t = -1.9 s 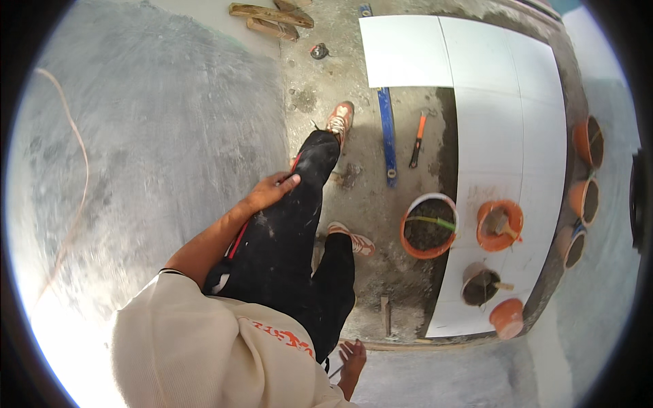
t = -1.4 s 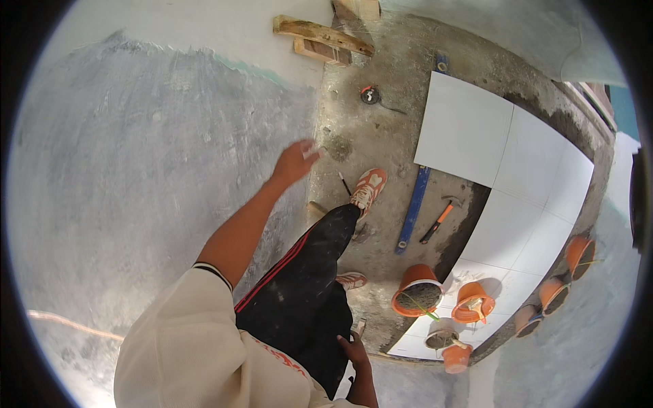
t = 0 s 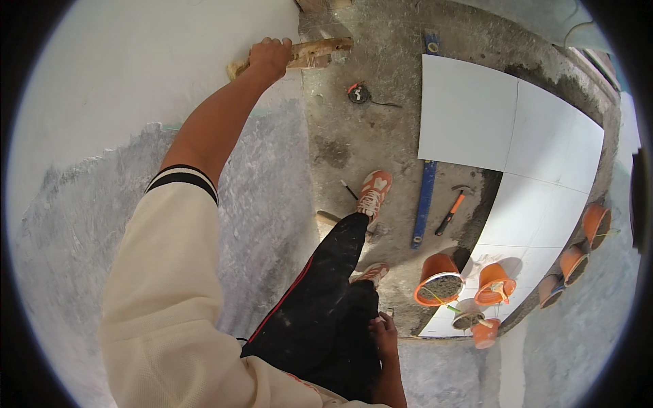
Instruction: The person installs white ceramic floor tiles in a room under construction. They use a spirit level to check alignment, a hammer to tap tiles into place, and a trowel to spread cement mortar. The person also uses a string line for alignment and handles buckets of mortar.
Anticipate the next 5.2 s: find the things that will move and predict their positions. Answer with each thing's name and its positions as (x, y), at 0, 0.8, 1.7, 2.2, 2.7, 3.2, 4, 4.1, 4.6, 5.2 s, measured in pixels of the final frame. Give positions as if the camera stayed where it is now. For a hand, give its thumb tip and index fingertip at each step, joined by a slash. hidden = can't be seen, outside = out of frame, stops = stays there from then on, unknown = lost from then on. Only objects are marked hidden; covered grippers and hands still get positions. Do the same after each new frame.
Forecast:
wooden planks with string: (298, 54) outside outside outside stops
wooden-handled hammer: (330, 219) (330, 219) (330, 219) (330, 219) (330, 219) (330, 219) (357, 230) (358, 231) (374, 261) (454, 234)
left hand: (275, 58)/(279, 49) outside outside outside outside (340, 185)/(333, 174) (352, 268)/(339, 235) (352, 268)/(339, 235) (352, 265)/(340, 236) (393, 245)/(390, 237)
right hand: (377, 319)/(379, 313) (383, 307)/(384, 301) (386, 306)/(385, 302) (390, 303)/(390, 300) (387, 307)/(388, 304) (356, 329)/(362, 325) (340, 226)/(350, 217) (341, 227)/(349, 219) (356, 266)/(355, 264) (412, 252)/(419, 250)

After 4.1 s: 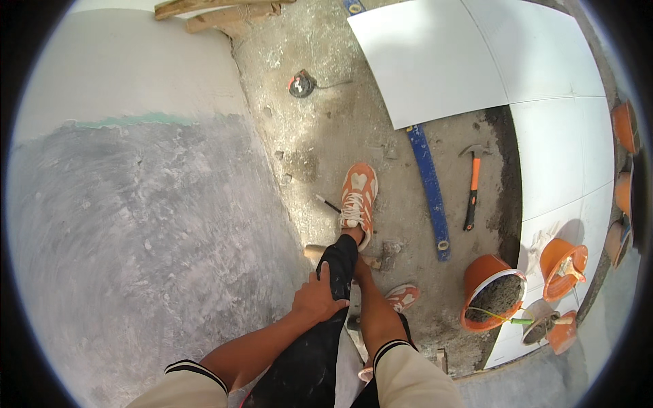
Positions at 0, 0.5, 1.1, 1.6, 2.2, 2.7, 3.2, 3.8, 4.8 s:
wooden-handled hammer: (362, 260) (387, 294) (463, 158) outside outside outside stops
black pen: (329, 204) (329, 204) (329, 204) (329, 204) (329, 204) (329, 204) (329, 204) (329, 204) (353, 244)
left hand: (349, 303)/(321, 262) (348, 299)/(323, 263) (369, 236)/(367, 230) (342, 180)/(347, 186) (312, 111)/(321, 125) (316, 101)/(325, 116) (291, 71)/(310, 97) (320, 117)/(332, 130) (383, 287)/(382, 264)
right hand: (343, 262)/(353, 251) (369, 304)/(369, 302) (422, 250)/(433, 244) (401, 11)/(408, 17) outside outside outside (431, 106)/(430, 115) (359, 250)/(364, 247)

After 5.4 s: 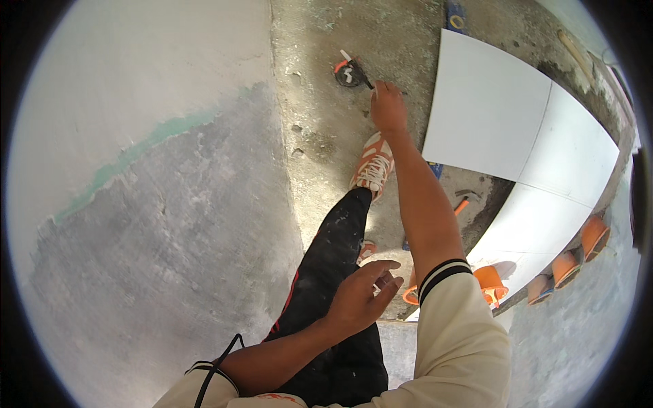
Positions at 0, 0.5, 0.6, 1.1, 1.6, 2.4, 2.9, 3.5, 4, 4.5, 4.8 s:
black pen: (358, 70) (333, 66) (335, 67) (500, 125) (570, 178) stops
black and orange tape measure: (348, 73) (349, 72) (352, 73) (558, 164) (569, 150) stops
white ceramic tile: (486, 105) (486, 105) (486, 105) (486, 105) (486, 105) (486, 105) (482, 117) (518, 239) (425, 372) (361, 374) (338, 381)
left hand: (400, 284)/(397, 268) (388, 268)/(387, 249) (389, 266)/(387, 247) (406, 264)/(406, 245) (393, 268)/(393, 251) (352, 282)/(348, 257) (360, 273)/(355, 249) (327, 239)/(317, 218) (265, 213)/(257, 179) (452, 355)/(461, 329) (444, 359)/(451, 344)
right hand: (373, 97)/(378, 85) (340, 89)/(350, 63) (340, 90)/(353, 64) (550, 156)/(564, 168) (513, 185)/(510, 188) (468, 181)/(465, 176) (491, 165)/(486, 158) (498, 282)/(500, 272) (395, 391)/(405, 381) (348, 387)/(350, 381) (330, 389)/(328, 384)

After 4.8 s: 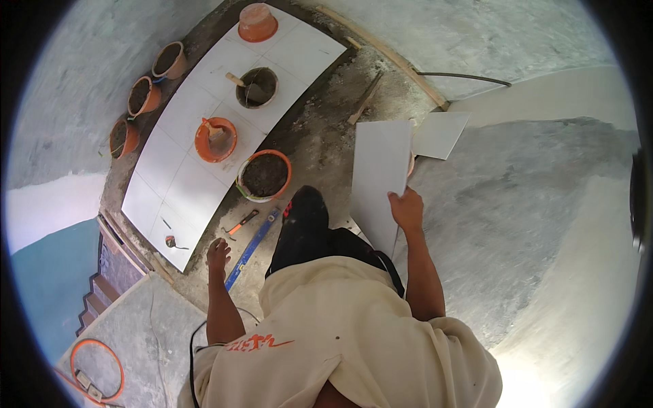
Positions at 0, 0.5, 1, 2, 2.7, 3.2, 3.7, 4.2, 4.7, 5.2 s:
white ceramic tile: (380, 182) (455, 143) (446, 121) (437, 140) (435, 135) (435, 135) (435, 135) hidden hidden hidden
blue spirit level: (248, 253) (248, 253) (248, 253) (248, 253) (248, 253) (248, 253) (248, 253) (248, 253) (248, 253) (245, 233)
left hand: (222, 241)/(222, 240) (275, 190)/(273, 194) (338, 152)/(330, 157) (316, 165)/(310, 170) (295, 214)/(288, 216) (289, 256)/(283, 255) (272, 278)/(275, 279) (273, 298)/(273, 298) (278, 275)/(281, 270) (269, 264)/(271, 263)
right hand: (390, 193)/(396, 190) (466, 142)/(471, 150) (457, 120)/(462, 125) (451, 144)/(454, 147) (444, 173)/(442, 177) (441, 197)/(439, 196) (412, 185)/(411, 188) (306, 206)/(310, 206) (259, 250)/(258, 245) (256, 242)/(247, 238)

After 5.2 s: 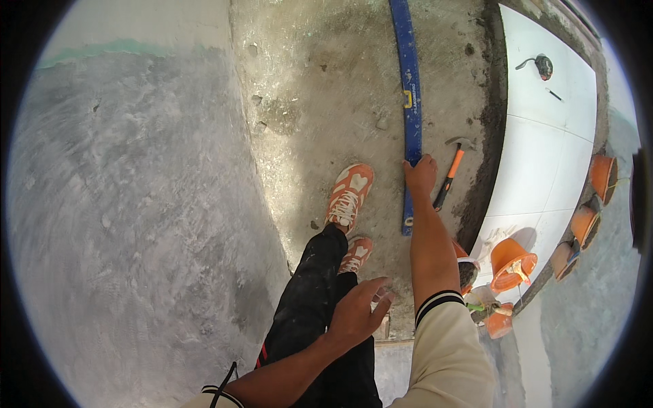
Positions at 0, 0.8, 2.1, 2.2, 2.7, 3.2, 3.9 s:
blue spirit level: (410, 100) (400, 84) hidden hidden hidden hidden hidden
right hand: (405, 162)/(425, 157) (401, 307)/(435, 291) (410, 284)/(432, 262) (410, 284)/(432, 262) (401, 280)/(420, 260) (398, 276)/(407, 263) (413, 278)/(419, 269)

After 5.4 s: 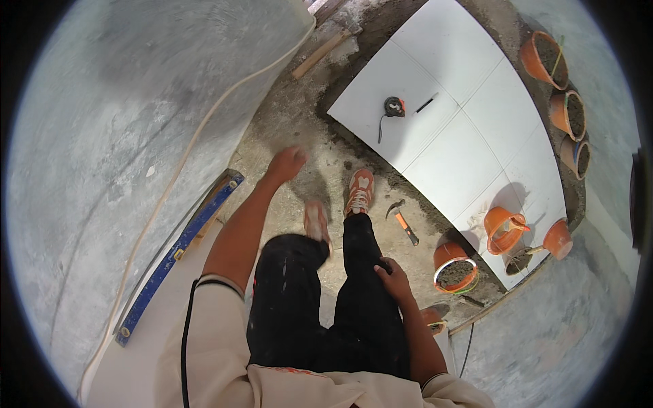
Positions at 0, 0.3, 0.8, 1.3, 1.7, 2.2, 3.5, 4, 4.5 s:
metal nail: hidden hidden hidden hidden (343, 94) (360, 169) (462, 187) stops
left hand: (306, 156)/(300, 146) (347, 88)/(346, 90) (357, 76)/(347, 79) (354, 71)/(348, 75) (335, 103)/(335, 108) (348, 180)/(344, 174) (281, 202)/(272, 180) (299, 200)/(296, 188) (295, 196)/(290, 186)
right hand: (377, 267)/(383, 258) (366, 257)/(371, 254) (350, 259)/(353, 258) (354, 258)/(356, 257) (354, 256)/(358, 255) (356, 173)/(353, 173) (366, 239)/(364, 234) (355, 270)/(356, 259) (350, 261)/(348, 258)

